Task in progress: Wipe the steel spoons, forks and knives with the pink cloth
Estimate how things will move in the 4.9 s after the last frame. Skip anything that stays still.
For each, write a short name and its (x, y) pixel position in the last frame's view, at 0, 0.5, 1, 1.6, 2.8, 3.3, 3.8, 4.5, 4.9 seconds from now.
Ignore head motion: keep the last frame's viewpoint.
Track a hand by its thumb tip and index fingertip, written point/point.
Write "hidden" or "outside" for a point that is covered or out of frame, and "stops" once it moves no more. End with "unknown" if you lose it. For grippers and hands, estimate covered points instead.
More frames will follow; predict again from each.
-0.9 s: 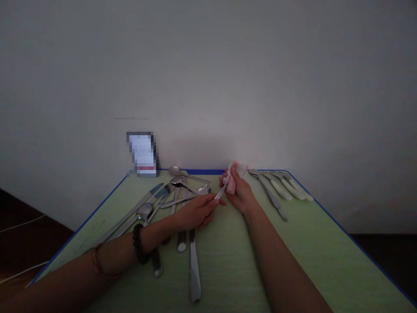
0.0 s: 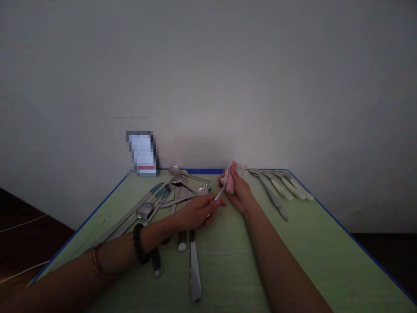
left hand: (222, 201)/(224, 208) (221, 201)/(224, 209) (222, 201)/(224, 209) (224, 201)/(223, 211) (224, 201)/(221, 210) (223, 199)/(221, 208) (224, 207)/(225, 214) stops
right hand: (230, 163)/(225, 171) (229, 162)/(225, 171) (229, 163)/(224, 171) (241, 159)/(229, 166) (234, 160)/(222, 170) (233, 161)/(220, 170) (242, 160)/(229, 166) (236, 160)/(225, 169) (238, 160)/(227, 169)

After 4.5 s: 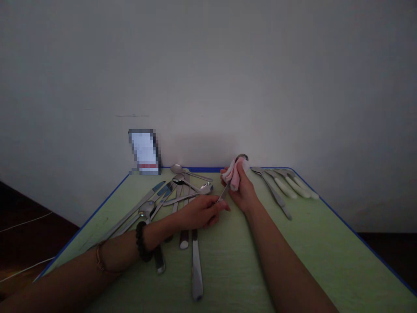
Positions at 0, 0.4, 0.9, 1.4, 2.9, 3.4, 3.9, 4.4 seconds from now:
pink and white cloth: (235, 173) (236, 173) (227, 178) (225, 180) (228, 178) (228, 176) stops
round steel spoon: (227, 185) (229, 185) (225, 181) (223, 179) (209, 185) (209, 185) (213, 181) (222, 190)
left hand: (226, 203)/(226, 213) (226, 205)/(226, 215) (226, 201)/(222, 213) (225, 198)/(219, 211) (213, 184)/(206, 200) (214, 184)/(209, 200) (197, 175)/(213, 196) (222, 199)/(225, 214)
right hand: (238, 158)/(227, 167) (240, 158)/(229, 167) (224, 165)/(216, 176) (221, 167)/(214, 176) (223, 166)/(219, 168) (224, 164)/(219, 168) (230, 160)/(224, 166) (232, 160)/(223, 167)

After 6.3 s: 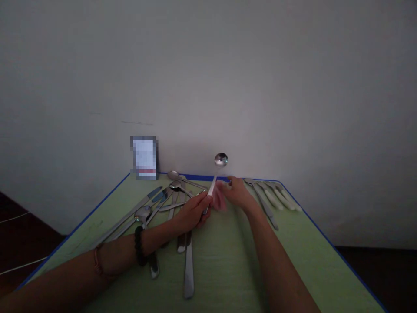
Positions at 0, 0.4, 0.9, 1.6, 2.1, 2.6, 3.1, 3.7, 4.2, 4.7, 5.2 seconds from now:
round steel spoon: (213, 184) (222, 185) (259, 185) (260, 191) (258, 193) (261, 195) (260, 196) (261, 196) (258, 193) (260, 196) (262, 198)
left hand: (212, 195)/(211, 207) (215, 199)/(212, 216) (219, 210)/(212, 226) (218, 211)/(212, 228) (218, 212)/(212, 228) (218, 212)/(212, 229) (219, 213)/(213, 228) (219, 214)/(212, 229) (219, 214)/(212, 229) (219, 214)/(213, 228) (195, 192)/(194, 192)

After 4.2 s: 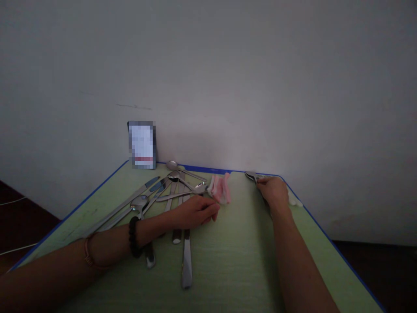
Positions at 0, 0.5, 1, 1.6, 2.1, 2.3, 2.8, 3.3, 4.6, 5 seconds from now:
pink and white cloth: (220, 187) (220, 187) (223, 188) (236, 189) (235, 189) (234, 189) (233, 190) (231, 190) (221, 186) (223, 181)
round steel spoon: (186, 171) (186, 171) (186, 171) (186, 171) (188, 172) (188, 173) (194, 158) (193, 166) (193, 190) (199, 203)
steel spoon: (183, 193) (183, 193) (183, 193) (182, 189) (175, 191) stops
left hand: (219, 207)/(211, 221) (219, 207)/(213, 220) (195, 183)/(194, 183) (188, 187)/(187, 191) (186, 172)/(188, 172) (189, 173)/(191, 173) (199, 162)/(199, 161) (203, 166)/(195, 169) (203, 192)/(212, 182) (206, 207)/(213, 202)
right hand: (260, 185)/(257, 182) (247, 174)/(251, 167) (224, 185)/(223, 183) (236, 181)/(237, 173) (235, 180)/(235, 174) (235, 179)/(235, 174) (234, 180)/(235, 174) (235, 179)/(235, 175) (222, 176)/(226, 176) (219, 173)/(219, 173)

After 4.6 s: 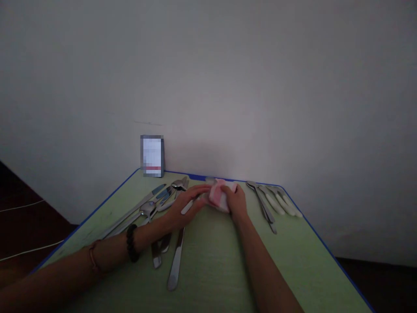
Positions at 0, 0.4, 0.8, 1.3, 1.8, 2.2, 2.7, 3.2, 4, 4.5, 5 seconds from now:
pink and white cloth: (220, 195) (221, 195) (213, 193) (218, 190) (218, 189) (219, 188) (236, 182) (233, 181) (227, 183) (230, 184) (235, 180)
round steel spoon: (196, 197) (202, 210) (204, 211) (211, 198) (210, 198) (209, 188) (212, 194) (211, 194) (213, 197) stops
left hand: (205, 199)/(213, 190) (207, 214)/(214, 209) (207, 216)/(215, 216) (205, 203)/(207, 198) (207, 195)/(202, 215) (205, 193)/(198, 210) (209, 199)/(210, 205) (209, 201)/(210, 207) (209, 206)/(211, 211) stops
right hand: (224, 185)/(227, 186) (221, 182)/(221, 183) (214, 192)/(214, 187) (226, 182)/(224, 181) (224, 183)/(224, 179) (223, 185)/(224, 180) (235, 181)/(237, 175) (237, 177)/(233, 172) (222, 184)/(225, 180) (225, 184)/(230, 180) (237, 182)/(240, 180)

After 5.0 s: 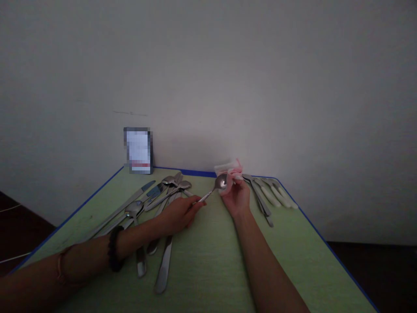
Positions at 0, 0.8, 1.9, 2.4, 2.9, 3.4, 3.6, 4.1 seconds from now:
pink and white cloth: (229, 174) (220, 175) (217, 176) stops
right hand: (232, 176)/(235, 174) (221, 175)/(222, 171) (216, 175)/(212, 177) (215, 179)/(214, 181) (215, 178)/(214, 177) (218, 183)/(215, 181) stops

